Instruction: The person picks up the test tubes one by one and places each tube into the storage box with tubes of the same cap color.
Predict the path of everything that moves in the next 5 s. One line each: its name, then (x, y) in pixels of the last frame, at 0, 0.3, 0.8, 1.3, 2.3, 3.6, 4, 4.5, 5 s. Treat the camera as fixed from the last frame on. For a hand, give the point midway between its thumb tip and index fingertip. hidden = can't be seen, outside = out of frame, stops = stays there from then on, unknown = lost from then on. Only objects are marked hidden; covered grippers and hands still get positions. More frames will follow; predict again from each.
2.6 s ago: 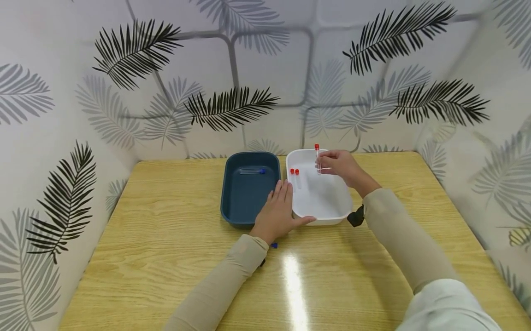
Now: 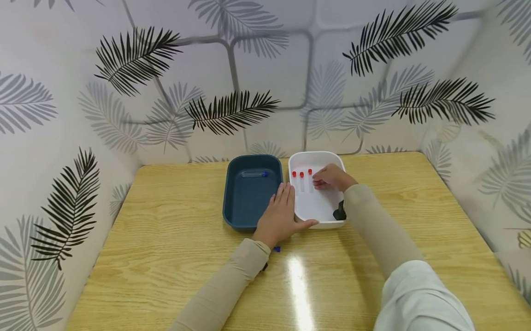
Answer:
right hand: (311, 178) (311, 177) (310, 179) (311, 178) (290, 201) (276, 206) unknown

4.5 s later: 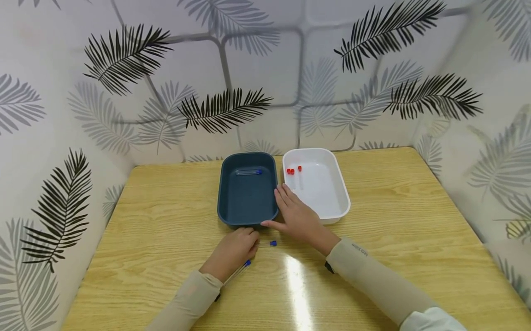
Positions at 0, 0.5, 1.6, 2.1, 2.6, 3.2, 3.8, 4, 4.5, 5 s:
blue-capped test tube: (261, 243) (260, 244) (249, 209) (243, 175) (246, 167) (248, 162) (250, 159) (253, 165) (253, 180) (255, 182)
left hand: (260, 237) (258, 239) (250, 212) (246, 181) (250, 171) (252, 165) (254, 163) (256, 169) (256, 182) (258, 185)

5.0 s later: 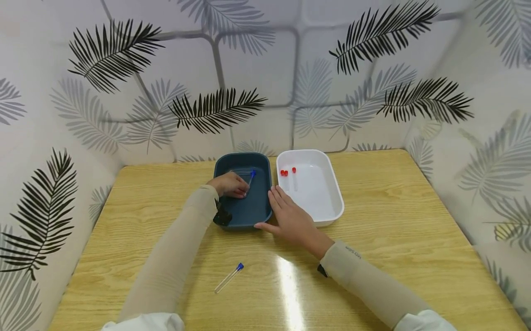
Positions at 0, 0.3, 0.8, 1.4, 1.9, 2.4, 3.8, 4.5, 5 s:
blue-capped test tube: (249, 184) (249, 184) (249, 184) (249, 185) (259, 190) stops
left hand: (251, 187) (251, 186) (251, 186) (252, 186) (253, 186) (253, 180) (231, 227) (232, 252) (236, 261)

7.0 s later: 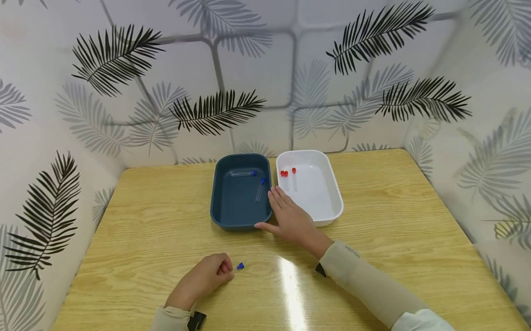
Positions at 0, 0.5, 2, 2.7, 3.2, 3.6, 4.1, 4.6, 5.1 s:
blue-capped test tube: (229, 274) (224, 274) (229, 181) (238, 169) (244, 167) (244, 170) (244, 181) (244, 187) (243, 188)
left hand: (237, 264) (233, 265) (237, 180) (246, 167) (250, 166) (251, 168) (249, 180) (250, 187) (250, 186)

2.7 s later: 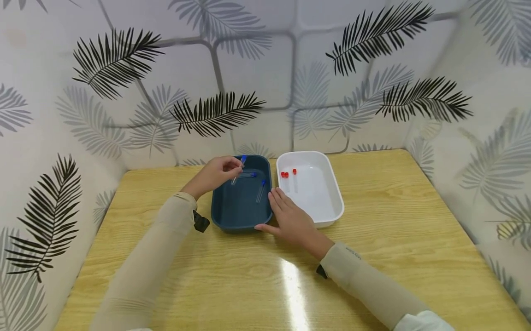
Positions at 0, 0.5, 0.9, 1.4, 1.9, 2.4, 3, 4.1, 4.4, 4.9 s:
blue-capped test tube: (238, 170) (244, 168) (245, 171) (245, 182) (244, 188) stops
left hand: (246, 169) (250, 168) (251, 169) (250, 182) (251, 188) (251, 188) (252, 188) (254, 191) (253, 186) (245, 171)

